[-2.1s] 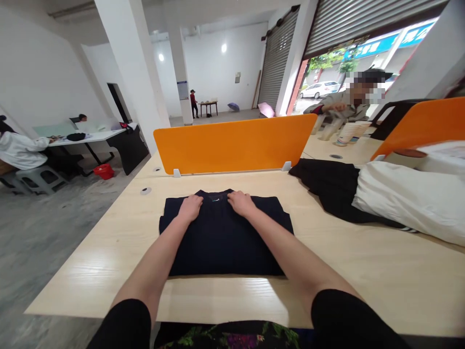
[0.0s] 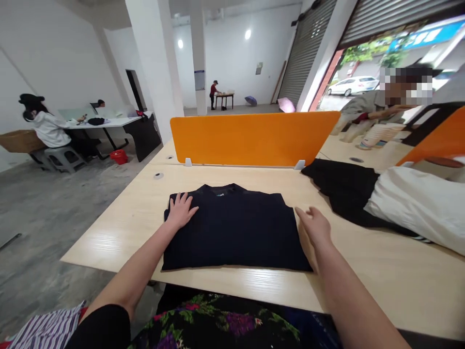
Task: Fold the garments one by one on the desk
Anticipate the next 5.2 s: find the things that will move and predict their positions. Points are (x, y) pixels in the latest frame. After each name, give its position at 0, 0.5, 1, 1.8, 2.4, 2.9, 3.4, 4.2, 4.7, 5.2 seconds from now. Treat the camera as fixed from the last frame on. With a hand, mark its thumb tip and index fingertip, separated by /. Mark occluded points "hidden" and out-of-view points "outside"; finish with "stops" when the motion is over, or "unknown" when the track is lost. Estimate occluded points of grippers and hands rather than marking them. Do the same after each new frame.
navy blue shirt: (234, 230) (231, 232) (192, 225) (189, 247) (189, 247) (196, 247) (198, 256) outside hidden hidden
left hand: (200, 208)/(198, 197) (236, 249)/(237, 232) (217, 282)/(213, 250) (160, 252)/(150, 240) (150, 228)/(154, 232) (147, 229)/(151, 234) (157, 259)/(162, 252) outside unknown
right hand: (291, 208)/(297, 207) (281, 227)/(283, 221) (172, 235)/(171, 217) (197, 213)/(197, 203) (190, 194)/(190, 196) (185, 206)/(185, 207) (229, 243)/(234, 234) (101, 287)/(97, 270) (218, 245)/(218, 241) (264, 240)/(259, 241)

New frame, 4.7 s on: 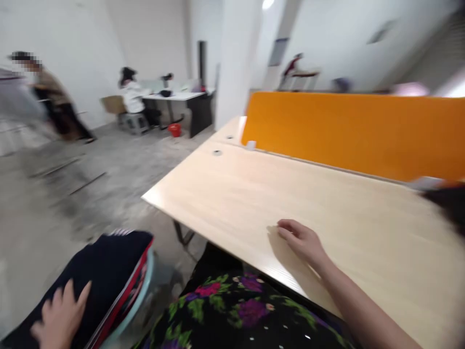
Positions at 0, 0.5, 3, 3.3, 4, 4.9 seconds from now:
white zip-up jacket: outside outside (311, 216) (294, 217) (301, 208) (312, 213)
right hand: (280, 230)/(278, 227) (342, 247)/(334, 245) unknown

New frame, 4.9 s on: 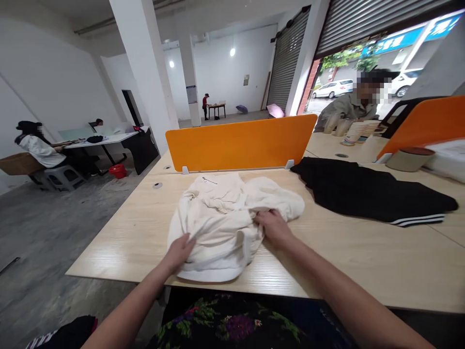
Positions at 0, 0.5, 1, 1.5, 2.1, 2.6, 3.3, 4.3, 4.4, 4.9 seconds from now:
white zip-up jacket: (222, 223) (232, 225) (229, 233) (234, 235) (235, 234) (229, 234) (229, 221) (231, 212) stops
left hand: (202, 244)/(198, 245) (191, 220)/(193, 219) (209, 261)/(204, 268) (207, 253)/(203, 259) (206, 191)/(204, 187) unknown
right hand: (258, 225)/(254, 227) (260, 244)/(259, 226) (244, 204)/(244, 201) (347, 204)/(355, 194) (280, 207)/(278, 204) (278, 207)/(276, 201) (268, 190)/(268, 186) (264, 208)/(260, 202) stops

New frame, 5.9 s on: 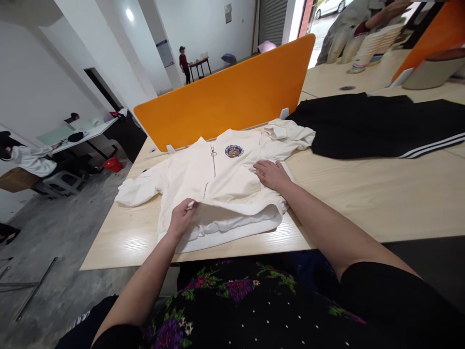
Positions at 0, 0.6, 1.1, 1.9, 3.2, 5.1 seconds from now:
white zip-up jacket: (218, 184) (216, 186) (216, 188) (221, 189) (222, 195) hidden
left hand: (196, 206)/(200, 208) (201, 233)/(216, 223) (204, 234)/(215, 221) (193, 238)/(201, 223) (198, 210)/(195, 199) unknown
right hand: (255, 173)/(252, 167) (258, 170)/(256, 163) (302, 201)/(291, 191) (307, 218)/(292, 199) (266, 186)/(264, 180) unknown

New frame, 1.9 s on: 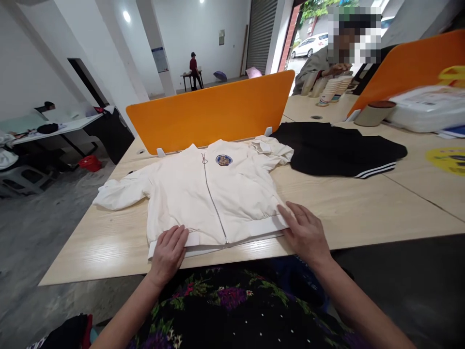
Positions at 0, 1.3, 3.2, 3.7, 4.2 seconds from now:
left hand: (181, 244)/(191, 229) (187, 215)/(185, 204) unknown
right hand: (288, 225)/(276, 208) (254, 195)/(251, 189) unknown

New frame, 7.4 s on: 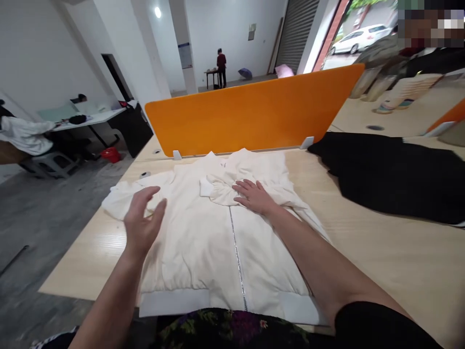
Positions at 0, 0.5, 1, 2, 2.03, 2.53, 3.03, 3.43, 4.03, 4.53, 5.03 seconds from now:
left hand: (164, 207)/(159, 197) (119, 210)/(113, 213) (117, 191)/(117, 184) (210, 179)/(211, 175) (208, 177)/(210, 175) (198, 180)/(199, 174) (197, 180)/(195, 173) (225, 198)/(222, 184) (227, 206)/(223, 192) (223, 205)/(225, 196) (223, 204)/(224, 194)
right hand: (235, 197)/(232, 187) (235, 198)/(231, 188) (234, 197)/(231, 187) (235, 196)/(232, 184) (235, 195)/(232, 184) (236, 194)/(236, 175) (238, 194)/(234, 176) (237, 196)/(230, 187) (235, 197)/(230, 189) (235, 197)/(232, 188) (234, 197)/(232, 185)

